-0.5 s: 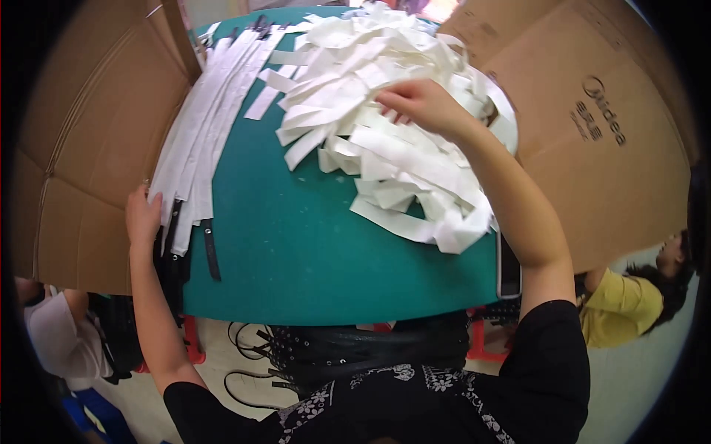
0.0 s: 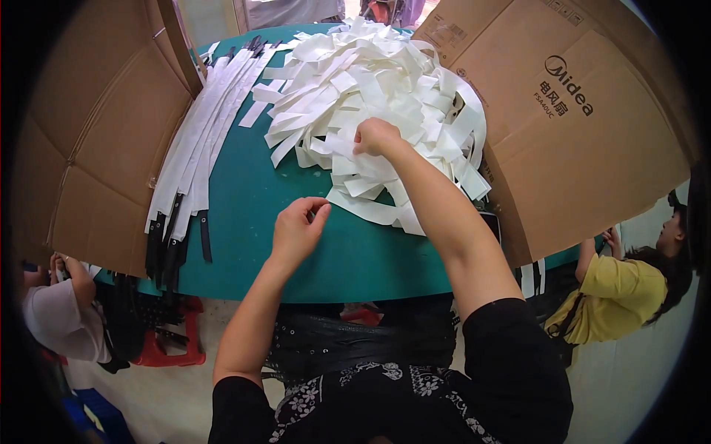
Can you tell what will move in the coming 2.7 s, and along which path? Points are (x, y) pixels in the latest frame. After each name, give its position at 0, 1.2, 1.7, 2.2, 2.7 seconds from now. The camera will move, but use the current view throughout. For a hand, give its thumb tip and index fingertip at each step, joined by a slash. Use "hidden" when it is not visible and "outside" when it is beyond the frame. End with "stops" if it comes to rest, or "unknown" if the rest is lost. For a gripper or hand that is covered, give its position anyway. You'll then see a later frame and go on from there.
white fabric sleeve strip: (361, 155) (424, 277) (447, 277) (481, 251) (467, 237)
left hand: (325, 205)/(321, 200) (370, 346)/(387, 331) (398, 330)/(416, 320) (450, 341)/(442, 327) (434, 320)/(434, 317)
right hand: (356, 152)/(360, 143) (394, 320)/(384, 323) (417, 303)/(410, 303) (489, 279)/(482, 275) (475, 266)/(467, 266)

